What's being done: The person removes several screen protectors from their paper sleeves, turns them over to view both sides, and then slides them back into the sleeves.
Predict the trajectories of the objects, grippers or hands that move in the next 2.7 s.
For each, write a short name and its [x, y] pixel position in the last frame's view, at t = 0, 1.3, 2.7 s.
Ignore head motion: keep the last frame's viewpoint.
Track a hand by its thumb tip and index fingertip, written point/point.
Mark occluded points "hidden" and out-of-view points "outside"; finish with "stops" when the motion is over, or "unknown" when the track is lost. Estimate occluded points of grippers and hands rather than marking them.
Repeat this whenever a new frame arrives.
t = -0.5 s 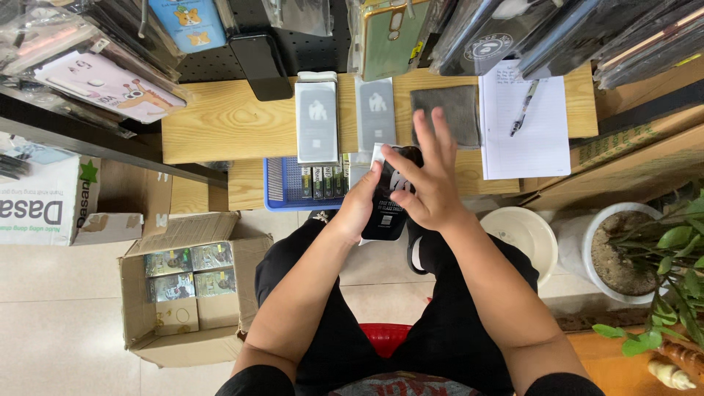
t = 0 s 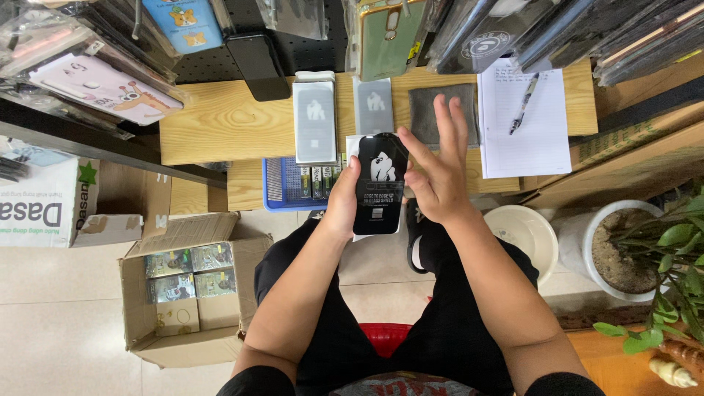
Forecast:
black gorilla-print screen protector with white paper sleeve: [378, 185] [320, 148] [327, 153]
left hand: [364, 156]/[397, 160] [288, 129]/[330, 113] [285, 135]/[308, 109]
right hand: [407, 180]/[400, 135] [375, 229]/[356, 187] [365, 231]/[350, 197]

